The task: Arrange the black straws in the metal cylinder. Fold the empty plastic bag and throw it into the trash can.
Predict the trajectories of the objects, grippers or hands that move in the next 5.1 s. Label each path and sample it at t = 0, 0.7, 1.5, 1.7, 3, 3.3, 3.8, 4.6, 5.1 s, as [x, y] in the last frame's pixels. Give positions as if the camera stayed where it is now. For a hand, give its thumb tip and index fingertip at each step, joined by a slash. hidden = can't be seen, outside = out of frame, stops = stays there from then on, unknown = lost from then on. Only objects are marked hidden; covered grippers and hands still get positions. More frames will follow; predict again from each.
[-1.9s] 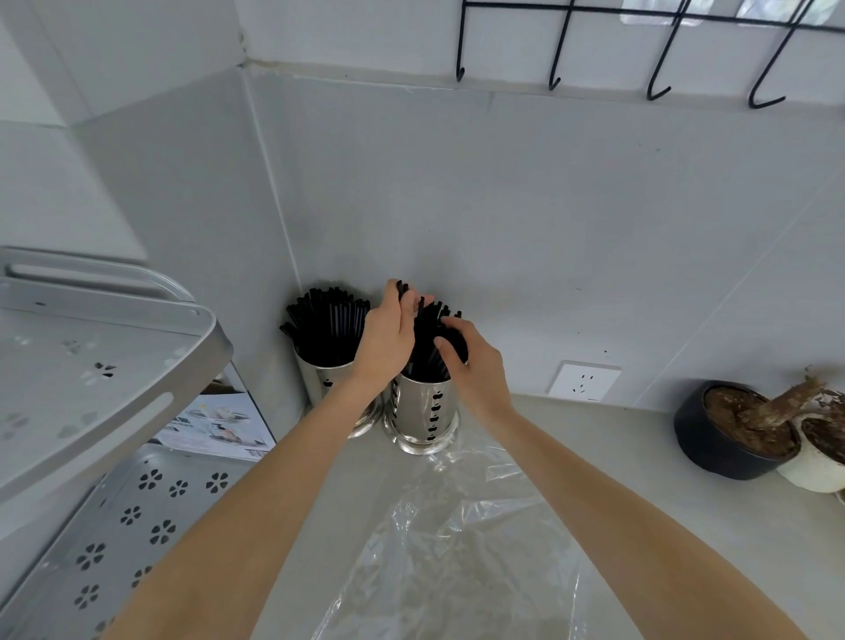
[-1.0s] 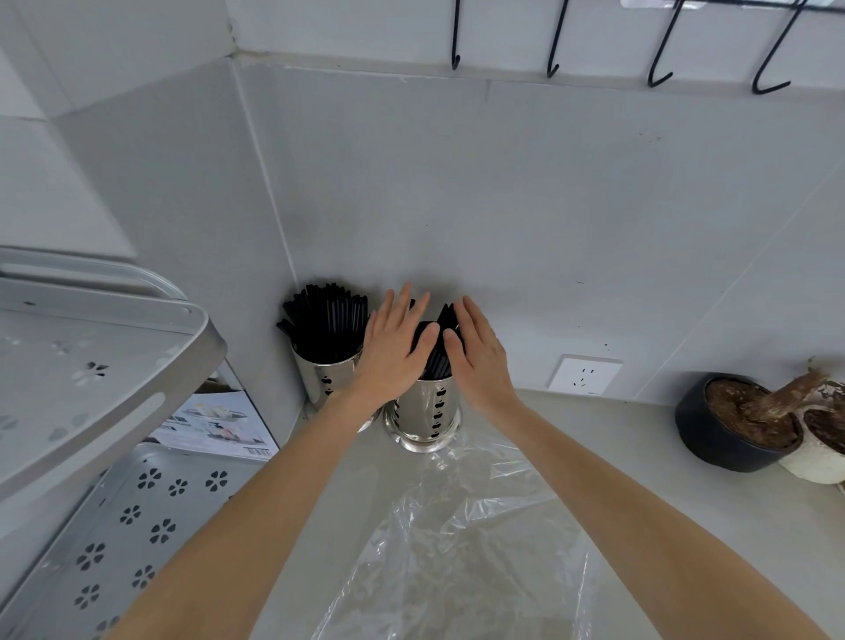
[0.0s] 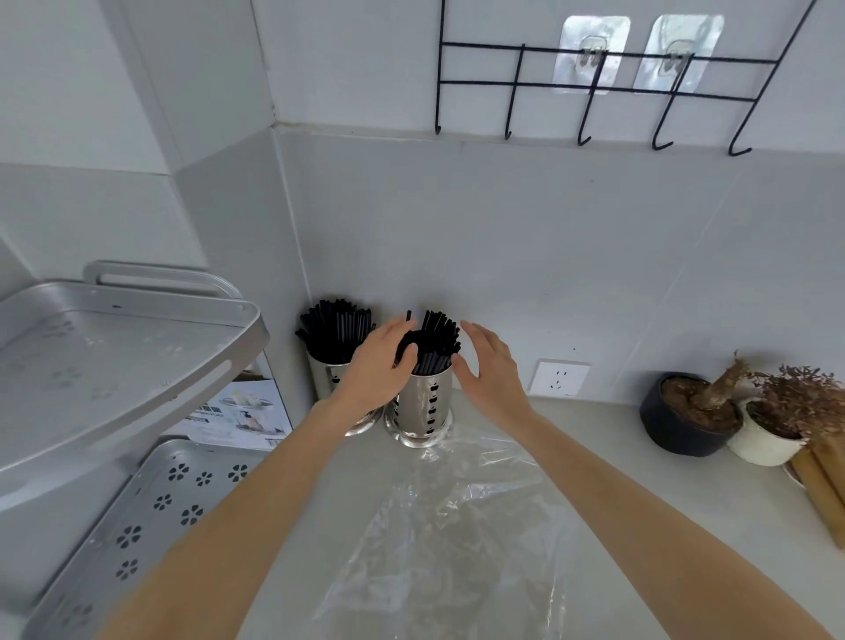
clear plastic bag: [452, 548] [452, 548] [447, 598] [442, 592] [454, 491] [467, 475] [437, 462] [462, 472] [467, 424]
left hand: [414, 343]/[414, 321] [409, 505]/[398, 471] [371, 535]/[384, 542] [365, 531]/[381, 541] [360, 467]/[380, 458] [366, 462]/[368, 444] [357, 423]/[364, 439] [412, 442]/[416, 417] [421, 487]/[398, 436]
right hand: [455, 352]/[462, 317] [540, 528]/[564, 493] [548, 598]/[561, 617] [541, 581]/[550, 588] [578, 499]/[574, 459] [609, 477]/[601, 464] [586, 483]/[584, 482] [504, 505]/[493, 500] [551, 450]/[544, 441]

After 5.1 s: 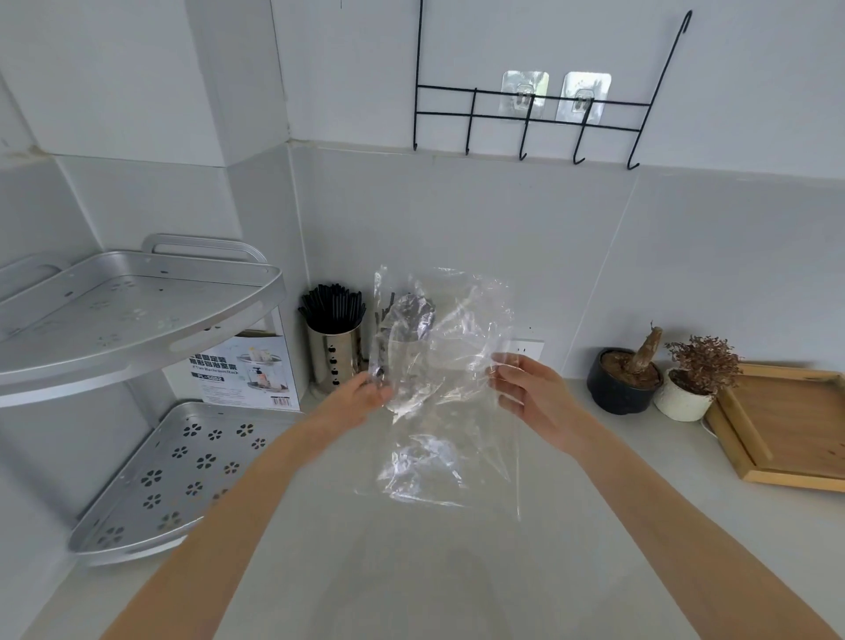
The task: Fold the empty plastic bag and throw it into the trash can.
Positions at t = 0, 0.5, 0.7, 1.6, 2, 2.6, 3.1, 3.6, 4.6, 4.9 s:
clear plastic bag: [442, 393] [433, 400] [429, 406] [445, 403] [448, 461] [422, 478] [417, 415] [416, 446] outside outside
left hand: [402, 388]/[385, 372] [390, 391]/[397, 383] [386, 396]/[390, 390] [384, 402]/[399, 382] [365, 395]/[389, 402] [420, 431]/[418, 429] [399, 399]/[398, 393] [395, 451]/[395, 446] outside outside
right hand: [497, 367]/[491, 358] [494, 380]/[482, 378] [484, 399]/[475, 391] [490, 408]/[492, 392] [500, 421]/[498, 418] [480, 378]/[469, 371] [445, 428]/[462, 412] [441, 453]/[452, 452] outside outside

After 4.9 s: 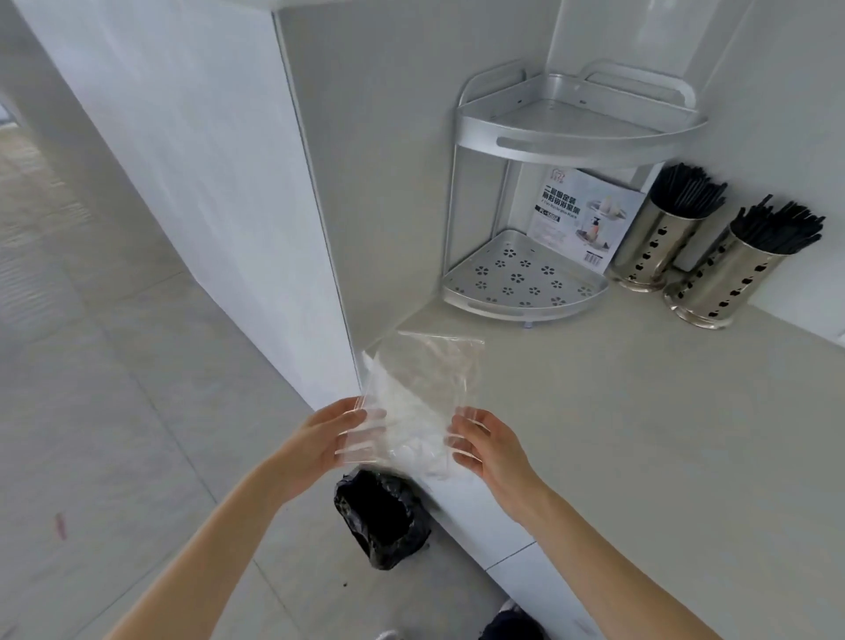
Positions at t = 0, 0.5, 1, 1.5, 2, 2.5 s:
clear plastic bag: [416, 402] [360, 465] [355, 504] [362, 515] [364, 519] [370, 518]
left hand: [365, 416]/[381, 404] [318, 471]/[331, 454] [319, 505]/[328, 490] [331, 497]/[345, 491] [347, 490]/[355, 491] [363, 484]/[358, 482]
right hand: [451, 418]/[452, 412] [386, 485]/[385, 482] [373, 518]/[373, 517] [370, 535]/[391, 512] [373, 539]/[389, 524] [385, 519]/[386, 524]

